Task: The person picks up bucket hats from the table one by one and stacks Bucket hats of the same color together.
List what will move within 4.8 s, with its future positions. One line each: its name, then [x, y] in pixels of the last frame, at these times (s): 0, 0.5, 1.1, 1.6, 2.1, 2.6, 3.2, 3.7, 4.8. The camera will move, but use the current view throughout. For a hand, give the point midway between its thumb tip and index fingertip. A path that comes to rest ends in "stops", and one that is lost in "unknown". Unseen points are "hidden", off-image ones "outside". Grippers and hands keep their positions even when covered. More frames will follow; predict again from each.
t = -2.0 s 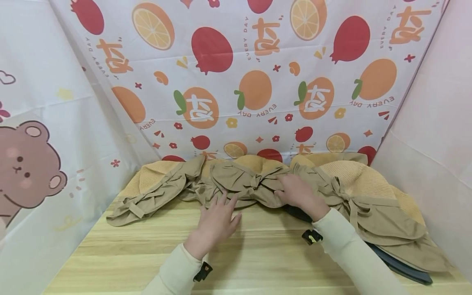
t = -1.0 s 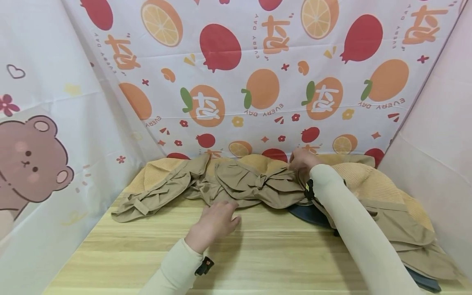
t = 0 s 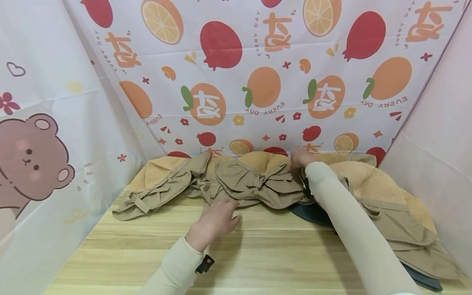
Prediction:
khaki bucket hat with straw crown and bow: [259, 179] [257, 178] [256, 180] [256, 181] [255, 182] [254, 182] [255, 179] [254, 178] [248, 188]
right hand: [278, 167] [277, 168] [277, 165] [276, 164] [274, 166] [271, 167] [270, 159] [267, 161] [267, 177]

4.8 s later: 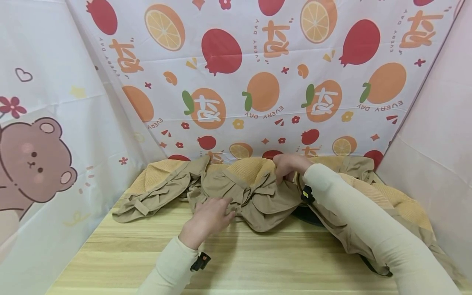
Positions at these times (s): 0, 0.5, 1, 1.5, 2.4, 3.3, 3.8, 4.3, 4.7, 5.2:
khaki bucket hat with straw crown and bow: [248, 189] [248, 189] [247, 188] [248, 181] [251, 190] [241, 210] [237, 224] [232, 229] stops
left hand: [222, 207] [224, 206] [223, 204] [211, 193] [194, 201] [176, 212] [169, 216] [164, 217] stops
right hand: [266, 179] [265, 175] [258, 177] [268, 171] [284, 179] [271, 202] [265, 213] [261, 220] stops

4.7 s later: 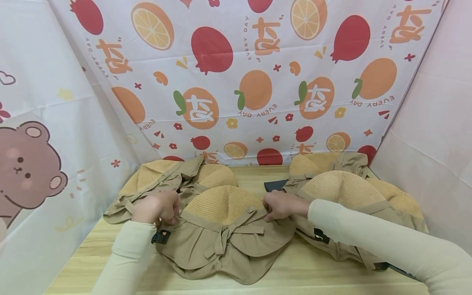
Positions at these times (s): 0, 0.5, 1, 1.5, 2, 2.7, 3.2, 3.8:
left hand: [158, 221] [159, 222] [158, 222] [154, 219] [153, 221] [167, 216] [180, 218] [180, 220]
right hand: [256, 220] [256, 219] [253, 219] [251, 219] [251, 219] [251, 215] [244, 196] [230, 193]

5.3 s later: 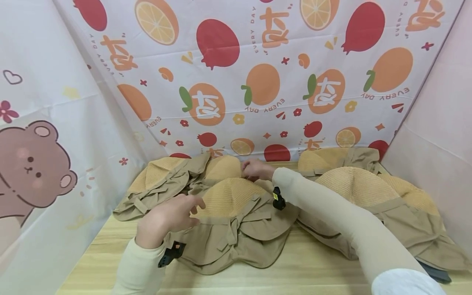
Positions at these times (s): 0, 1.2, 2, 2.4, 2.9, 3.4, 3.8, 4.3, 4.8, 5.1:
khaki bucket hat with straw crown and bow: [236, 222] [236, 222] [236, 222] [236, 222] [236, 222] [264, 235] [258, 233] [255, 231] [253, 228] [254, 241]
khaki bucket hat with straw crown and ruffled brim: [221, 171] [230, 165] [240, 157] [250, 156] [259, 152] [261, 152] [262, 151] stops
left hand: [189, 218] [198, 219] [202, 222] [213, 221] [234, 222] [237, 225] [231, 225] [227, 222] [223, 210] [207, 188]
right hand: [230, 176] [226, 147] [230, 129] [235, 126] [249, 121] [252, 120] [253, 119] [254, 116] [258, 115] [261, 116]

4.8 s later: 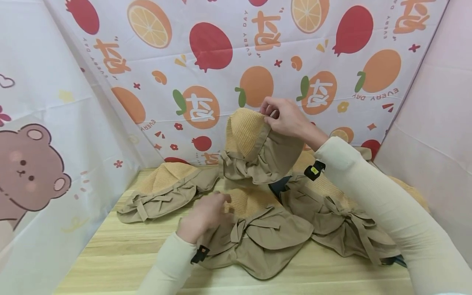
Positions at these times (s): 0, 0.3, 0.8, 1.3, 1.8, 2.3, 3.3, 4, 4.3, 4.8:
khaki bucket hat with straw crown and bow: [246, 227] [252, 268] stops
khaki bucket hat with straw crown and ruffled brim: [257, 149] [258, 150] [259, 164] [259, 179] [255, 194] [253, 198] [249, 200] [246, 207] [244, 211] [244, 215]
left hand: [219, 212] [202, 190] [196, 186] [199, 181] [204, 189] [200, 186] [197, 190] [191, 195] stops
right hand: [251, 116] [255, 117] [261, 131] [270, 148] [276, 161] [287, 164] [281, 169] [271, 178] [268, 183] [269, 187]

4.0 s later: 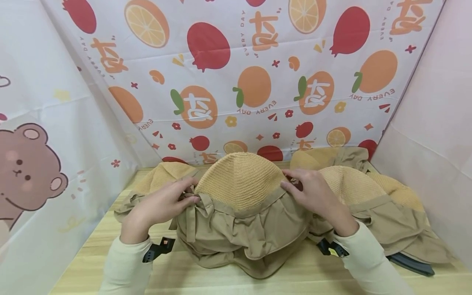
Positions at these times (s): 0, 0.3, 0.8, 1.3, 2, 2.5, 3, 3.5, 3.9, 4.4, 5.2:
khaki bucket hat with straw crown and ruffled brim: [243, 206] [241, 210] [241, 215] [242, 221] [241, 225] [241, 226] [236, 224] stops
left hand: [189, 195] [187, 198] [189, 198] [193, 203] [191, 208] [191, 210] [183, 211] [183, 210] [200, 215] [199, 221] [197, 217]
right hand: [268, 178] [265, 183] [266, 187] [266, 194] [267, 206] [274, 215] [264, 211] [260, 207] [243, 221] stops

